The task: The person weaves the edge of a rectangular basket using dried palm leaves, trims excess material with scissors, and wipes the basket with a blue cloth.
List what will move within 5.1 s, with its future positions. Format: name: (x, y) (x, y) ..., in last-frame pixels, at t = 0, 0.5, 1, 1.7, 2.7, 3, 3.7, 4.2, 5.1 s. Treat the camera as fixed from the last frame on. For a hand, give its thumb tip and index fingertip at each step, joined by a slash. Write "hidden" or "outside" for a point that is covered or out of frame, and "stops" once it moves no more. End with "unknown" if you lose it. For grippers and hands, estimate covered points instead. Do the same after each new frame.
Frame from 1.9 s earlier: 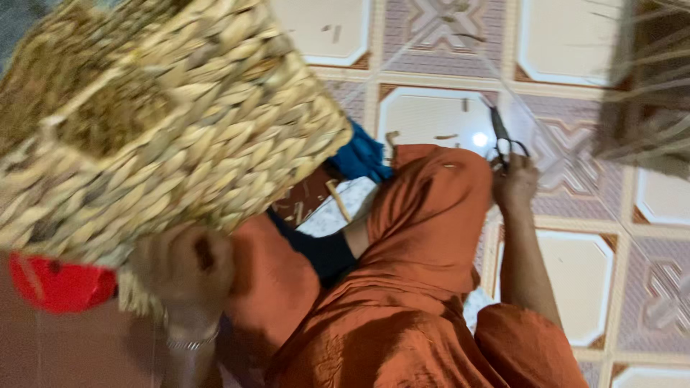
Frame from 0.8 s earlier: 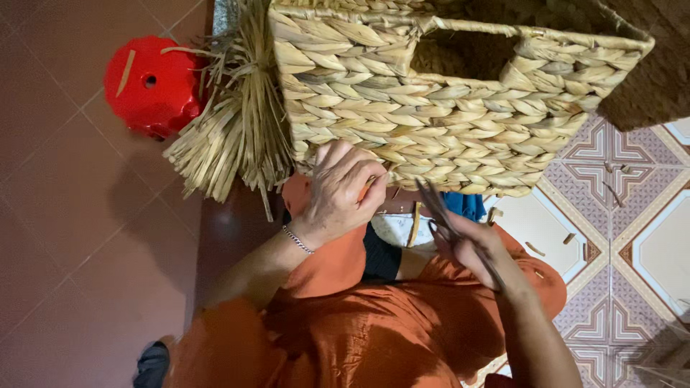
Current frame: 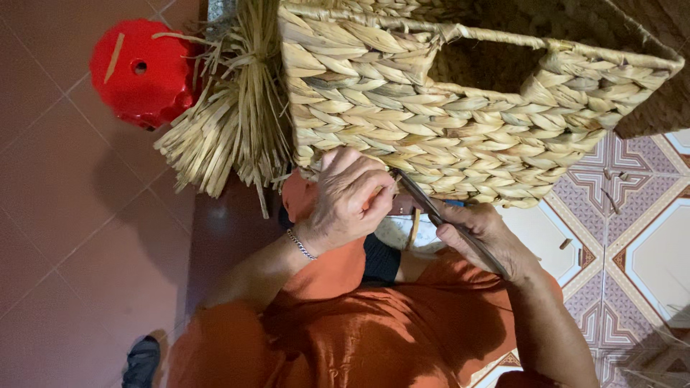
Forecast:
woven rectangular basket with handle slots: (469, 92) (467, 81) (455, 61) (460, 67) (463, 70) (464, 74) (472, 72) (459, 70) (474, 76)
large black scissors: (447, 223) (474, 248) (480, 248) hidden hidden hidden hidden hidden hidden
left hand: (384, 189)/(386, 187) (388, 193)/(381, 186) (383, 170)/(378, 165) (393, 71)/(391, 63) (393, 64)/(399, 62) (406, 64)/(395, 61) (417, 77)/(418, 48) (410, 47)/(400, 49) (424, 61)/(416, 53)
right hand: (439, 231)/(431, 213) (464, 271)/(457, 227) (473, 255)/(450, 212) (493, 216)/(426, 163) (517, 176)/(413, 148) (505, 148)/(403, 131) (517, 173)/(418, 145) (623, 239)/(526, 175) (506, 159)/(412, 135)

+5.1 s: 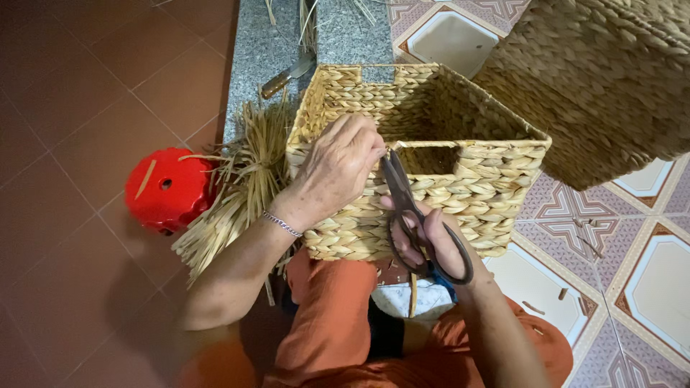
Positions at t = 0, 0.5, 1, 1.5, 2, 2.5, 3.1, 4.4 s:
woven rectangular basket with handle slots: (413, 160) (413, 162) (413, 159) (402, 157) (400, 149) (411, 156) (422, 151) (423, 155)
large black scissors: (413, 216) (411, 217) (410, 212) (457, 219) (561, 292) (557, 308) stops
left hand: (381, 152)/(374, 148) (379, 162)/(372, 150) (380, 156)/(375, 153) (261, 145)/(263, 156) (305, 138)/(301, 115) (358, 156)/(352, 149) (339, 154)/(334, 155) (356, 158)/(355, 158)
right hand: (440, 208)/(381, 201) (434, 209)/(379, 203) (429, 200)/(379, 201) (573, 266)/(524, 229) (557, 301)/(580, 301) (540, 256)/(550, 246) (517, 212)/(506, 207) (512, 209)/(501, 207)

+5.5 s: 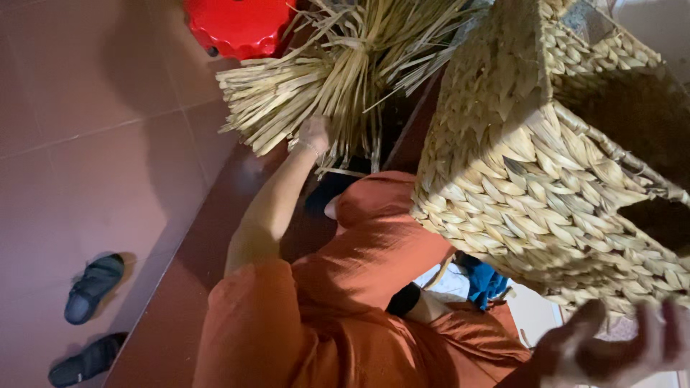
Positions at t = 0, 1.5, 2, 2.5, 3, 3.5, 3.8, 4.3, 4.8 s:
woven rectangular basket with handle slots: (566, 162) outside outside outside outside outside outside outside outside
long dried palm leaf strip: hidden (622, 363) (613, 366) (613, 368) (584, 373) (575, 366) (569, 361) (569, 354) (571, 351)
left hand: (331, 134)/(328, 134) outside/(679, 169) (684, 137)/(680, 152) outside (675, 211)/(668, 205) (662, 219)/(647, 209) (655, 219)/(633, 207) (654, 218)/(644, 213) (657, 219)/(647, 216)
right hand: (600, 309)/(646, 304) outside outside outside (663, 282)/outside (665, 282)/outside (665, 278)/outside (657, 282)/outside (650, 262)/outside

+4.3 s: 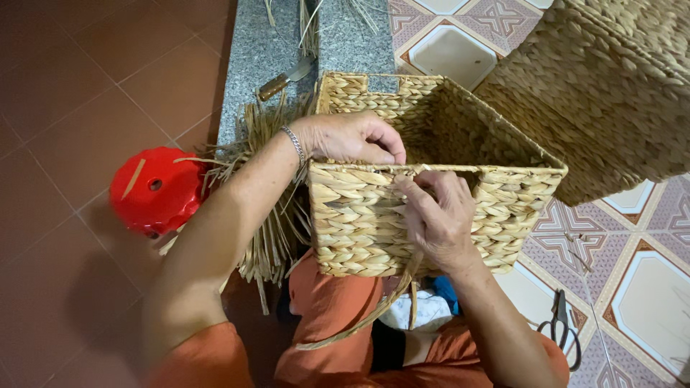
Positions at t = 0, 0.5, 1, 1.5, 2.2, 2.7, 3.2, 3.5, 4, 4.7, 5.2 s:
woven rectangular basket with handle slots: (428, 172) (429, 171) (427, 171) (423, 172) (415, 168) (412, 168) (414, 168) (419, 169) (411, 162) (410, 166) (412, 160)
long dried palm leaf strip: (411, 272) (410, 269) (407, 263) (414, 256) (410, 250) (402, 170) (391, 174) (411, 170) (423, 166) (420, 183) (420, 177)
left hand: (394, 166)/(400, 167) (393, 166)/(399, 167) (385, 175)/(394, 169) (388, 177)/(406, 159) (382, 174)/(385, 160) (355, 166)/(358, 166) (360, 243)/(364, 240) (351, 230)/(347, 223) (368, 242)/(361, 223) (372, 236)/(370, 227) (360, 235)/(365, 228)
right hand: (413, 197)/(401, 177) (402, 188)/(403, 177) (406, 176)/(408, 165) (444, 176)/(444, 180) (426, 183)/(430, 171) (419, 185)/(428, 177) (425, 175)/(439, 179) (466, 197)/(467, 187) (569, 250)/(560, 221) (459, 211)/(470, 224) (461, 203)/(460, 225)

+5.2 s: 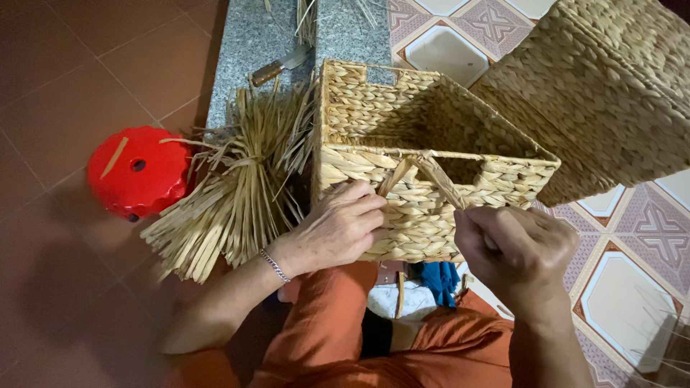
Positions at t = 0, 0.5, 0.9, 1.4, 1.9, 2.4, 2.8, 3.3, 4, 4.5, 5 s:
long dried palm leaf strip: (437, 179) (439, 178) (434, 175) (422, 171) (413, 173) (402, 183) (403, 181) (406, 168) (403, 161) (407, 176) (403, 171)
left hand: (367, 231)/(374, 225) (379, 233)/(382, 222) (367, 230)/(374, 223) (388, 190)/(387, 186) (411, 157)/(411, 158) (407, 150)/(415, 158) (407, 157)/(409, 155) (354, 120)/(360, 125) (304, 76)/(290, 74) (397, 156)/(399, 151) (357, 137)/(348, 137)
right hand: (477, 208)/(474, 229) (459, 213)/(470, 214) (459, 216)/(444, 200) (468, 195)/(461, 187) (473, 200)/(445, 173) (444, 203)/(420, 154) (434, 182)/(427, 161) (440, 202)/(454, 188) (435, 193)/(424, 136) (425, 197)/(399, 155) (430, 189)/(409, 163)

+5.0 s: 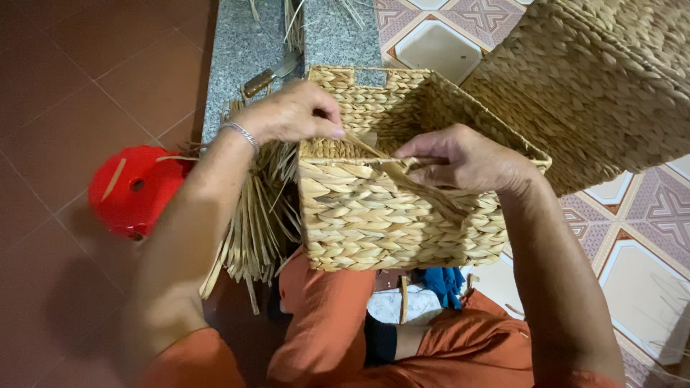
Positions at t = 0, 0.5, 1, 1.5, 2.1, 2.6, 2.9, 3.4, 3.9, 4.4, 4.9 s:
long dried palm leaf strip: (390, 166) (397, 176) (366, 140) (380, 188) (391, 207) (391, 146) (384, 132) (387, 153) (397, 215) (396, 201) (389, 211)
left hand: (342, 137)/(334, 138) (392, 201)/(408, 156) (380, 152)/(366, 158) (343, 174)/(372, 159) (340, 151)/(354, 134) (351, 87)/(361, 81) outside (369, 134)/(371, 137) (377, 150)/(380, 151) (379, 148)/(393, 137) (369, 157)/(398, 131)
right hand: (419, 182)/(396, 158) (404, 176)/(393, 155) (399, 175)/(396, 162) (398, 190)/(390, 152) (396, 198)/(394, 190) (392, 200)/(388, 180) (379, 196)/(383, 163) (381, 196)/(378, 165) (382, 197)/(378, 165) (412, 183)/(397, 156) (393, 156)/(394, 152)

